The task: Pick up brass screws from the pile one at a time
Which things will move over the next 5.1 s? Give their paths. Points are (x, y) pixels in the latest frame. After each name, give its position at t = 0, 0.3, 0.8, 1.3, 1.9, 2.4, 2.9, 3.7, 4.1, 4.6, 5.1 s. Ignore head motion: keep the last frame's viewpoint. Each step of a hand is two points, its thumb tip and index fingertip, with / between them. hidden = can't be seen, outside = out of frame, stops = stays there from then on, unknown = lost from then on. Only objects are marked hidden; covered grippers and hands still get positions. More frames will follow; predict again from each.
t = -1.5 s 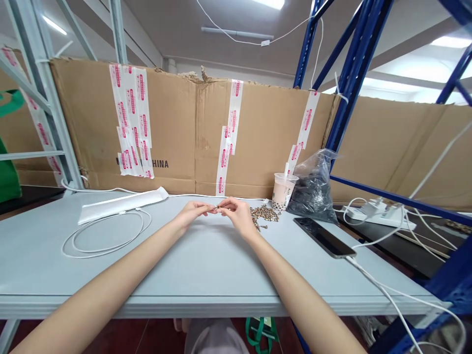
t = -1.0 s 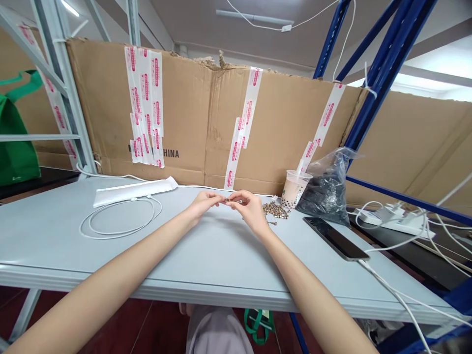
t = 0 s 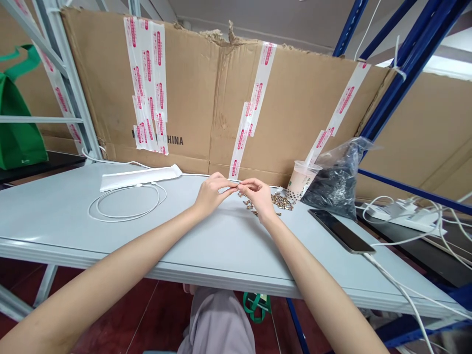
small brass screw: (238, 187) (239, 185) (238, 186) (238, 186) (236, 185) (238, 187) (239, 188) (238, 187) (240, 188) (239, 189) (240, 200)
left hand: (238, 188)/(240, 186) (237, 188)/(240, 184) (237, 189)/(240, 185) (237, 190)/(241, 186) (235, 187)/(240, 183) (237, 189)/(240, 185) (238, 191)/(239, 188) (238, 191)/(239, 188) (239, 192)/(240, 189) (239, 193)/(239, 191) (238, 203)/(242, 192)
right hand: (238, 184)/(241, 185) (239, 183)/(241, 186) (238, 184)/(240, 187) (240, 184)/(241, 195) (239, 186)/(237, 192) (242, 183)/(243, 197) (241, 184)/(247, 198) (241, 185)/(242, 196) (243, 184)/(245, 198) (241, 187)/(243, 199) (241, 197)/(244, 205)

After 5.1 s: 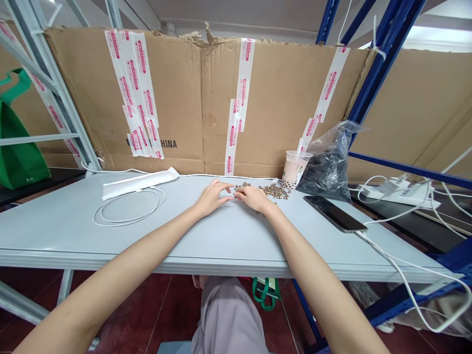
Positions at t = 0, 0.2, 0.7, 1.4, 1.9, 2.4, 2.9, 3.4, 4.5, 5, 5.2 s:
small brass screw: hidden hidden hidden (241, 205) (236, 190) (230, 188) (230, 190) (229, 187) stops
left hand: (233, 197)/(235, 187) (226, 195)/(227, 188) (206, 191)/(206, 190) (204, 191)/(205, 192) (210, 187)/(210, 189) (231, 188)/(230, 190) (228, 187)/(229, 189) (228, 185)/(228, 186) stops
right hand: (236, 192)/(240, 200) (241, 193)/(245, 197) (251, 208)/(252, 205) (244, 205)/(245, 203) (237, 193)/(235, 192) (233, 188)/(233, 190) (231, 190)/(232, 192) (230, 187)/(230, 189) (229, 188)/(232, 189) (230, 186)/(228, 192) (231, 183)/(231, 195)

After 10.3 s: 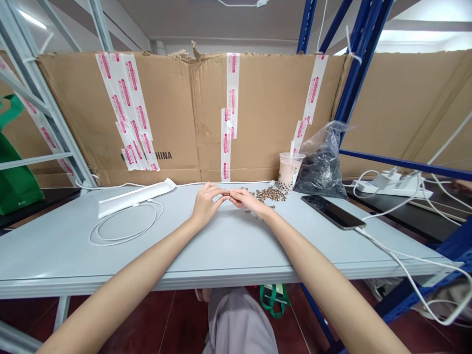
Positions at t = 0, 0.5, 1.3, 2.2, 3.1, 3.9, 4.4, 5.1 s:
small brass screw: hidden hidden hidden (235, 202) (225, 193) stops
left hand: (230, 196)/(230, 194) (230, 197)/(230, 195) (228, 197)/(227, 195) (205, 201)/(205, 200) (222, 189)/(222, 192) (226, 195)/(227, 194) stops
right hand: (228, 190)/(237, 202) (228, 190)/(236, 201) (232, 193)/(237, 201) (236, 202)/(236, 202) (228, 195)/(226, 195) (227, 197)/(227, 195) (228, 197)/(228, 191) (229, 194)/(229, 200)

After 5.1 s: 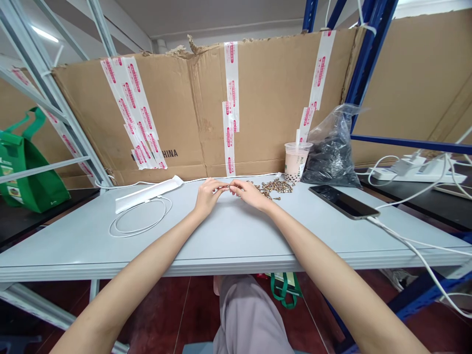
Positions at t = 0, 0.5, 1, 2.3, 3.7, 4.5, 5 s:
left hand: (229, 188)/(230, 187) (229, 187)/(230, 186) (231, 189)/(232, 187) (231, 190)/(232, 188) (233, 192)/(234, 190) (208, 195)/(211, 195) (203, 196)/(207, 196)
right hand: (232, 187)/(233, 193) (231, 184)/(235, 194) (231, 184)/(236, 194) (231, 186)/(240, 195) (232, 186)/(236, 196) (251, 202)/(251, 201) (244, 191)/(239, 184)

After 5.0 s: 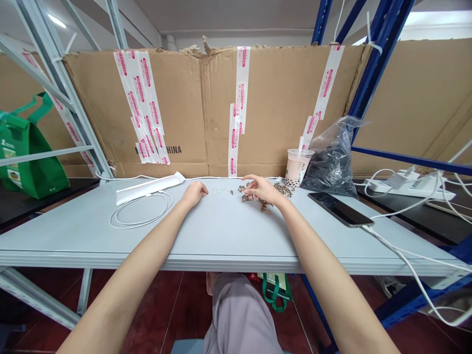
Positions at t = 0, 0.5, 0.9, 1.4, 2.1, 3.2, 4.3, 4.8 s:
left hand: (204, 194)/(208, 194) (213, 189)/(215, 188) (232, 187)/(231, 184) (233, 188)/(231, 184) (232, 188)/(233, 186) stops
right hand: (246, 192)/(241, 185) (238, 190)/(241, 190) (233, 192)/(240, 190) (234, 193)/(240, 193) (234, 188)/(234, 190) (235, 181)/(237, 194) stops

